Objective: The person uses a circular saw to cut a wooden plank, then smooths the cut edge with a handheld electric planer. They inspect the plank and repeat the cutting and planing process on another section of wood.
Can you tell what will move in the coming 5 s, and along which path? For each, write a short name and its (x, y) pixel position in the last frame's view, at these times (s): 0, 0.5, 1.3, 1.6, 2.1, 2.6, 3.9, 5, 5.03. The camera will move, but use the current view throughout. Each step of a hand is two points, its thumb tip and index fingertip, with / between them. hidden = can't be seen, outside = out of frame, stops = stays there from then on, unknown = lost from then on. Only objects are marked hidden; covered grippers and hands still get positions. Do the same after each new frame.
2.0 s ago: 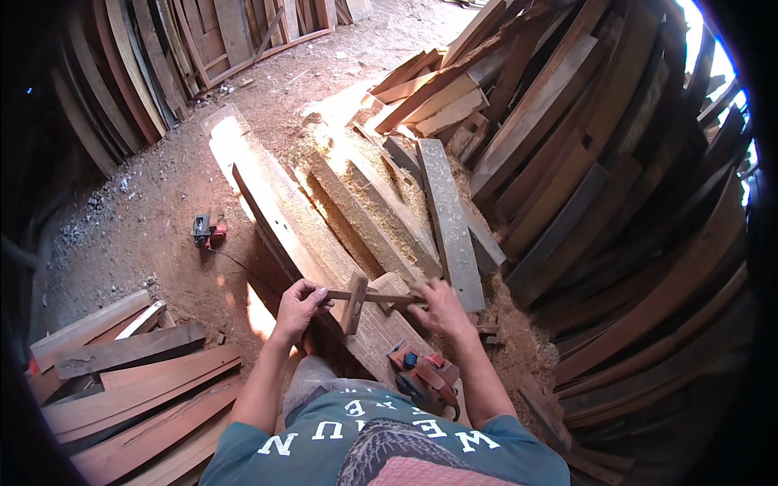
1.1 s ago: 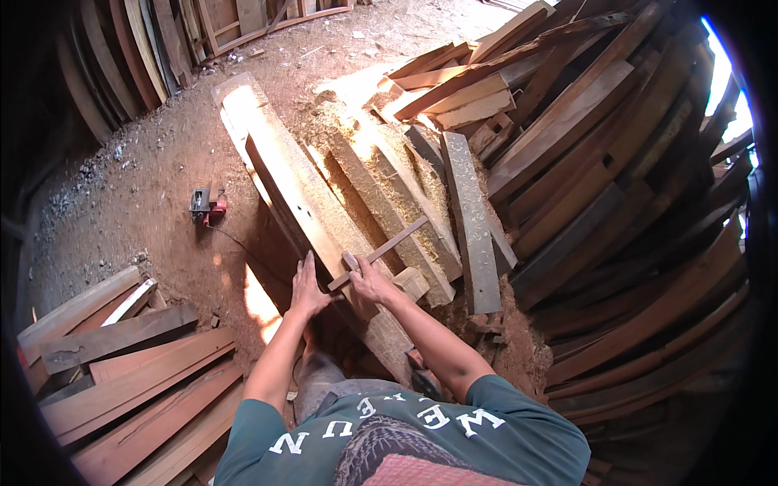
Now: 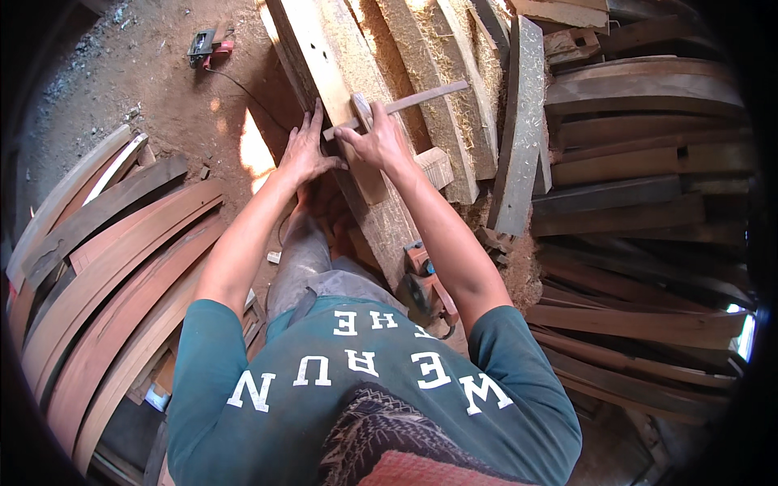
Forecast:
wooden marking gauge: (366, 117) (351, 84) outside outside (351, 117) (363, 141) (396, 177) (372, 100) (373, 107)
pale planed wooden plank: (331, 79) (331, 79) (308, 37) (317, 34) (303, 40) (286, 70) (325, 55) (327, 78) (325, 75)
left hand: (345, 167)/(315, 99) (343, 174)/(315, 108) (305, 31)/(271, 14) (310, 33)/(280, 13) (292, 45)/(278, 45) (284, 118)/(262, 109) (309, 25)/(322, 21) (316, 87)/(331, 52) (314, 89)/(329, 52)
right hand: (341, 134)/(369, 111) (324, 100)/(358, 77) outside outside (330, 145)/(357, 95) (345, 154)/(367, 132) (391, 192)/(399, 162) (366, 99)/(374, 97) (369, 112)/(376, 109)

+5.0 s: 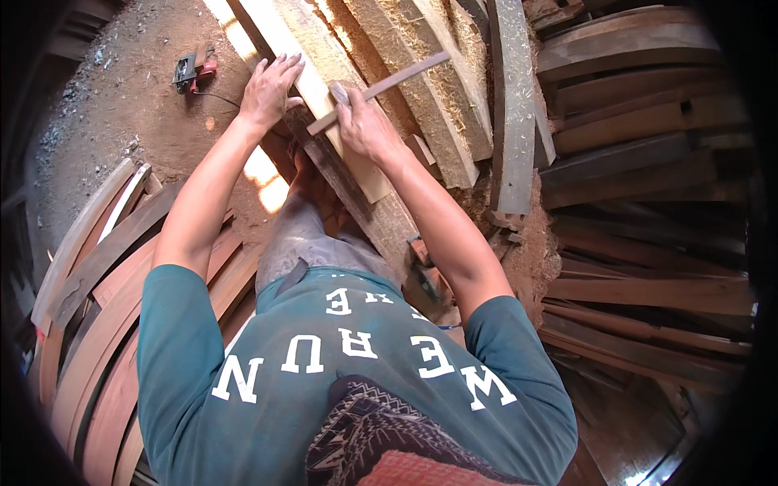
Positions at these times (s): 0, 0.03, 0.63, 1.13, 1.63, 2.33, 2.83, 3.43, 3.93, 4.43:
wooden marking gauge: (349, 103) (351, 110) (291, 20) (283, 11) outside (317, 54) (356, 95) (507, 228) hidden hidden
pale planed wooden plank: (306, 85) (304, 83) (315, 87) (289, 45) (288, 43) (299, 74) (299, 74) (299, 74) (299, 74) (310, 70)
left hand: (294, 99)/(302, 62) (292, 100)/(300, 62) (307, 119)/(278, 66) (291, 54)/(260, 39) (291, 57)/(253, 38) (282, 96)/(266, 61) (288, 156)/(298, 109) (238, 225)/(231, 207) (278, 212)/(270, 190) (311, 227)/(304, 207)
right hand: (341, 105)/(351, 100) (347, 117)/(355, 111) (284, 27)/(300, 25) (257, 24)/(289, 0) outside (315, 52)/(318, 41) (342, 105)/(345, 95) (497, 230)/(507, 226) (500, 255)/(507, 256) (357, 201)/(380, 165)

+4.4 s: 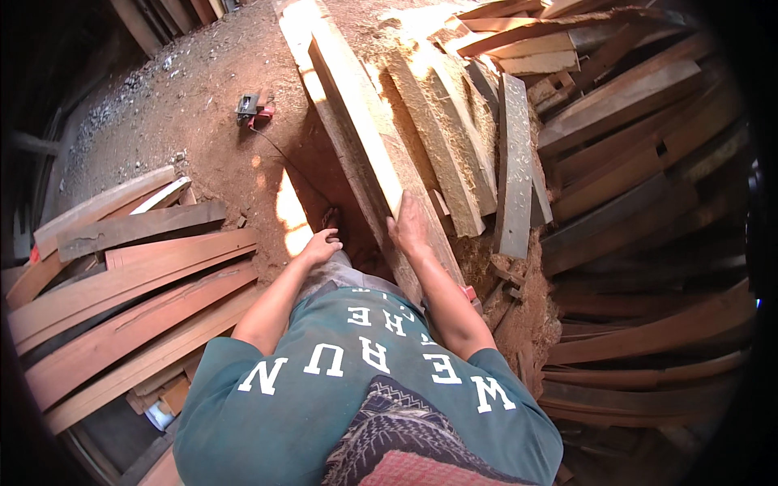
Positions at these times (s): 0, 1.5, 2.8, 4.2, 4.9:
pale planed wooden plank: (359, 122) (358, 124) (364, 19) (349, 120) (349, 120)
red and grey circular saw: (253, 111) (253, 111) (253, 111) (229, 150) (281, 220)
left hand: (340, 245)/(335, 231) (286, 308)/(280, 309) (243, 132)/(253, 134) (198, 131)/(205, 126) (228, 230)/(239, 221)
right hand: (385, 222)/(406, 194) (386, 216)/(400, 188) (275, 10)/outside (180, 115)/(192, 97) (233, 201)/(248, 191)

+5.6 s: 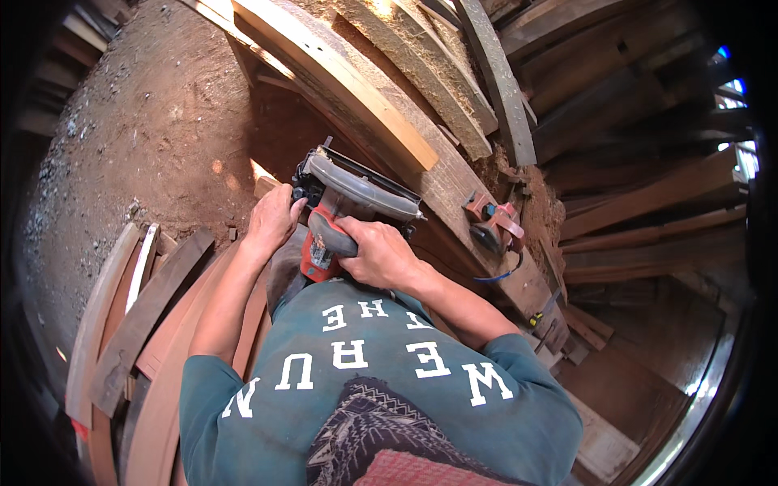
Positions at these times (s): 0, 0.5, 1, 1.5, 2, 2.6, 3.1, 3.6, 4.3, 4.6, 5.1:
red and grey circular saw: (340, 209) (395, 231) (388, 228) (375, 236) (394, 224) (409, 214) (415, 206) (413, 203) (416, 200) (419, 195) (427, 188)
left hand: (303, 202)/(289, 198) (370, 227)/(365, 219) (386, 251)/(384, 250) (392, 274)/(387, 266) (399, 234)/(382, 236) (419, 207)/(402, 217) (429, 201)/(417, 196) (421, 187)/(393, 187) (417, 191)/(404, 207) (420, 189)/(410, 201) (415, 188)/(408, 183)
right hand: (346, 256)/(339, 230) (453, 294)/(445, 277) (453, 279)/(446, 263) (442, 282)/(435, 263) (456, 284)/(449, 265) (478, 267)/(474, 249) (480, 251)/(477, 229) (480, 243)/(476, 221) (474, 239)/(471, 218) stops

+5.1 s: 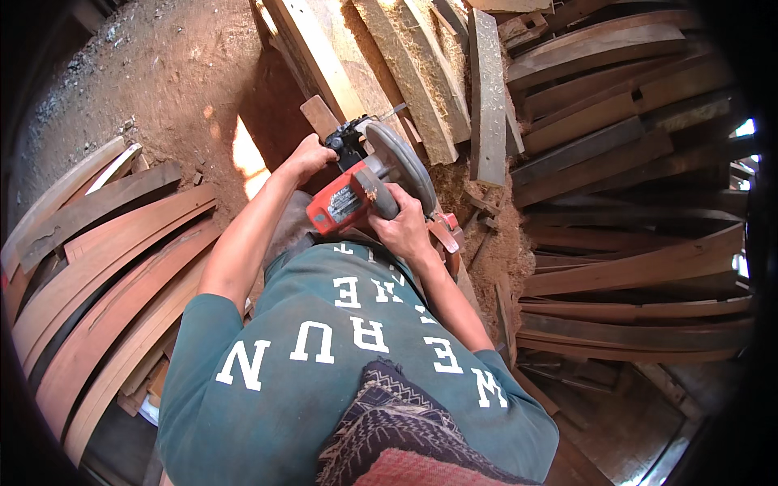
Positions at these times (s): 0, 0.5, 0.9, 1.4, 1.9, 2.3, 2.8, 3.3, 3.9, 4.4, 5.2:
left hand: (337, 156)/(334, 151) (339, 145)/(328, 153) (344, 146)/(334, 154) (337, 148)/(334, 143) (337, 147)/(333, 146) (335, 145)/(331, 141) (356, 143)/(340, 138) (354, 140)/(343, 136) (343, 147)/(331, 137) stops
right hand: (372, 210)/(373, 190) (375, 193)/(376, 176) (375, 195)/(378, 182) (384, 196)/(386, 185) (384, 195)/(386, 184) (381, 195)/(384, 185) (380, 194)/(383, 183) (378, 199)/(381, 186) (367, 199)/(371, 183) stops

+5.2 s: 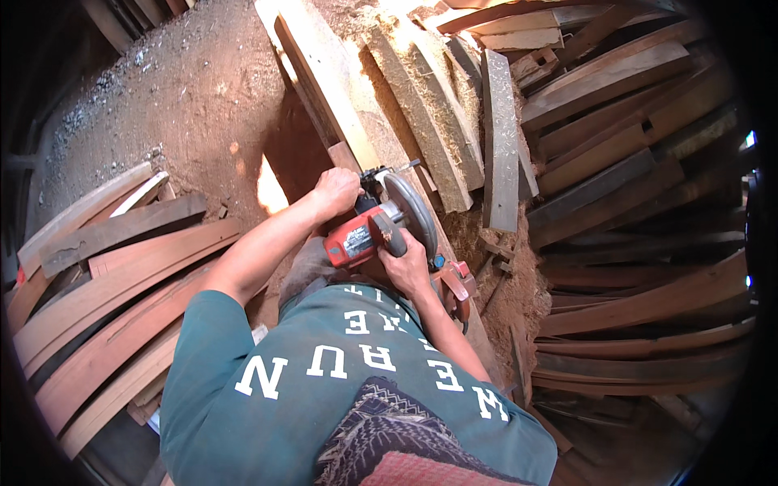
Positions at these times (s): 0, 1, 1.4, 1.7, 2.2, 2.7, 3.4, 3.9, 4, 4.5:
red and grey circular saw: (381, 222) (382, 221) (393, 250) (394, 249) (388, 242) (386, 238) (382, 235) stops
left hand: (363, 195)/(346, 191) (344, 196)/(339, 211) (354, 227)/(352, 242) (355, 228)/(350, 235) (365, 215)/(351, 211) (358, 206)/(345, 213) (340, 216)/(339, 216) stops
right hand: (380, 247)/(385, 233) (383, 244)/(387, 233) (397, 273)/(402, 261) (397, 277)/(401, 261) (388, 277)/(390, 256) (387, 273)/(387, 252) (388, 270)/(388, 249) (383, 274)/(384, 251) stops

